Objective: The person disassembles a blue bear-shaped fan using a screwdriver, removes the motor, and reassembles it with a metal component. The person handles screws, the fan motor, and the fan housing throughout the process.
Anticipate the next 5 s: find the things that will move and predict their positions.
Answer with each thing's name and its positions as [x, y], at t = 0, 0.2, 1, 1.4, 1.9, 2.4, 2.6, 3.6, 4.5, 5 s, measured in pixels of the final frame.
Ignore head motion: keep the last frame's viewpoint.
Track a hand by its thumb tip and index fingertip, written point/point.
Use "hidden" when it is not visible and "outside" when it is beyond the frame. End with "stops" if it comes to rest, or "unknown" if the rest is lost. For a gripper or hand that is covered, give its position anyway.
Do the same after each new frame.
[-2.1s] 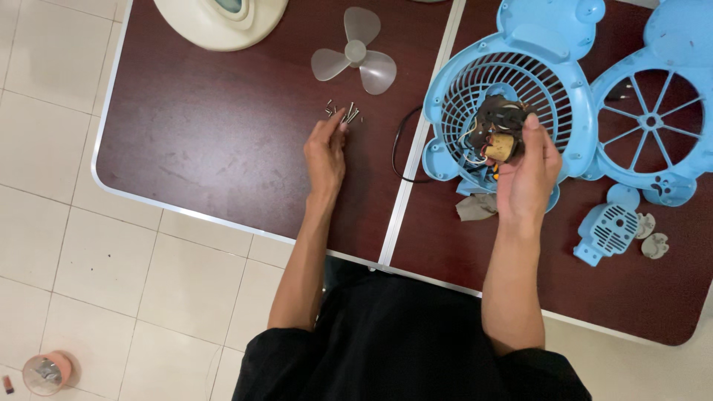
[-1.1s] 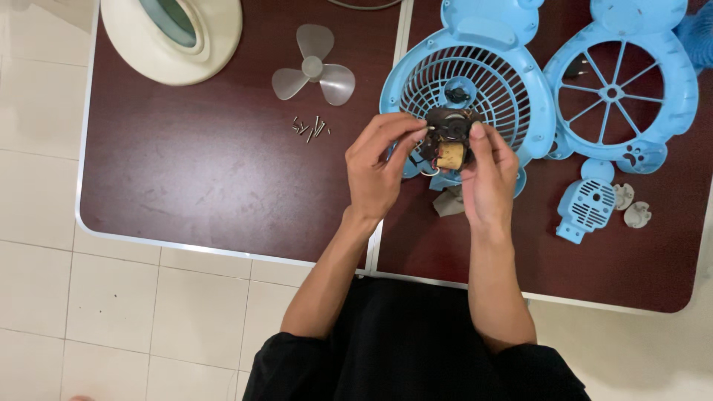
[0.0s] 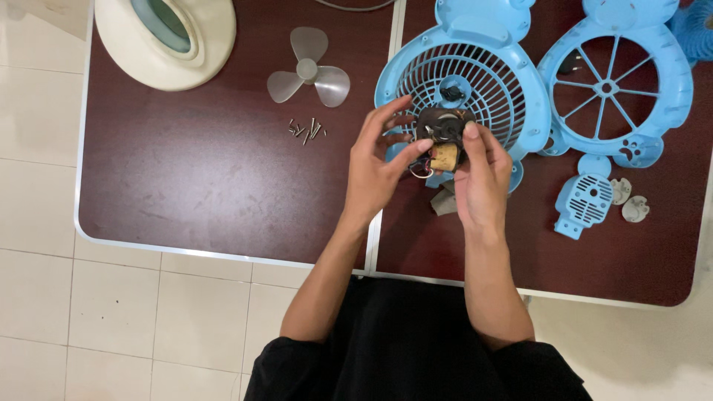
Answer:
left hand: [428, 146]/[412, 101] [431, 141]/[427, 104] [430, 138]/[429, 107] [428, 137]/[426, 110] [428, 146]/[421, 118] [423, 142]/[424, 125] [426, 142]/[422, 128] [424, 146]/[431, 130] [429, 142]/[418, 132] [394, 136]/[404, 119]

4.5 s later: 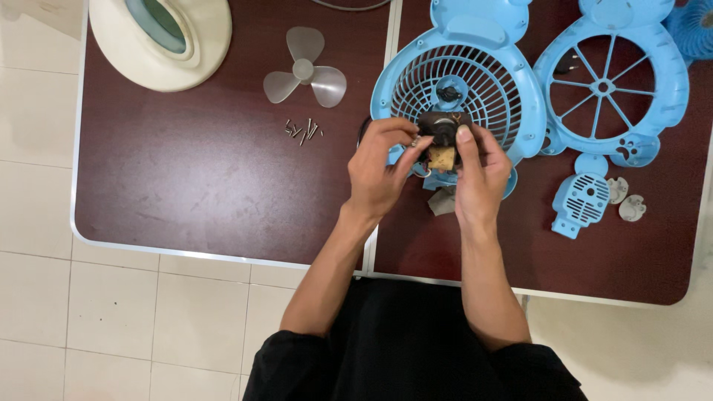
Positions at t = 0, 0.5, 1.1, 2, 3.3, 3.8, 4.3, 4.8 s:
black fan motor with yellow coil: [442, 140] [449, 140] [459, 132] [460, 132] [462, 132] [459, 131] [449, 138] [450, 141]
long metal screw: [417, 139] [403, 139] [310, 146] hidden hidden hidden hidden hidden
small metal screw: hidden hidden hidden hidden hidden [314, 114] [393, 116] [428, 120]
left hand: [427, 141]/[415, 131] [392, 135]/[402, 118] [316, 150]/[312, 145] [317, 134]/[310, 125] [310, 122]/[305, 120] [309, 117]/[312, 111] [394, 120]/[396, 113] [427, 128]/[427, 121]
right hand: [468, 132]/[459, 123] [480, 125]/[466, 122] [492, 118]/[476, 116] [491, 120]/[475, 119] [494, 120]/[476, 119] [491, 121]/[473, 120] [481, 126]/[465, 123] [479, 130]/[462, 127]

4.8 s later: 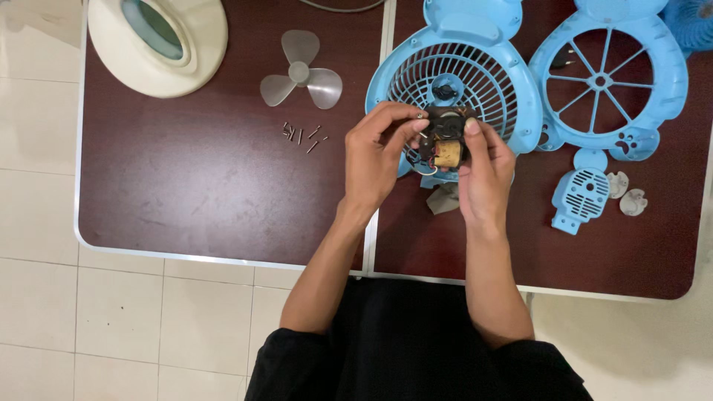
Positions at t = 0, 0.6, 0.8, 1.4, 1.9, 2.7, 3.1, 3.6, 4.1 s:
small metal screw: [423, 115] [429, 127] [428, 126] [429, 129] [382, 121] [394, 112] [400, 108] hidden hidden
left hand: [422, 123]/[423, 116] [424, 132]/[425, 119] [423, 131]/[423, 119] [425, 134]/[427, 118] [377, 111]/[383, 92] [383, 101]/[408, 86] [390, 103]/[413, 94] [438, 128]/[438, 119] [436, 131]/[438, 128]

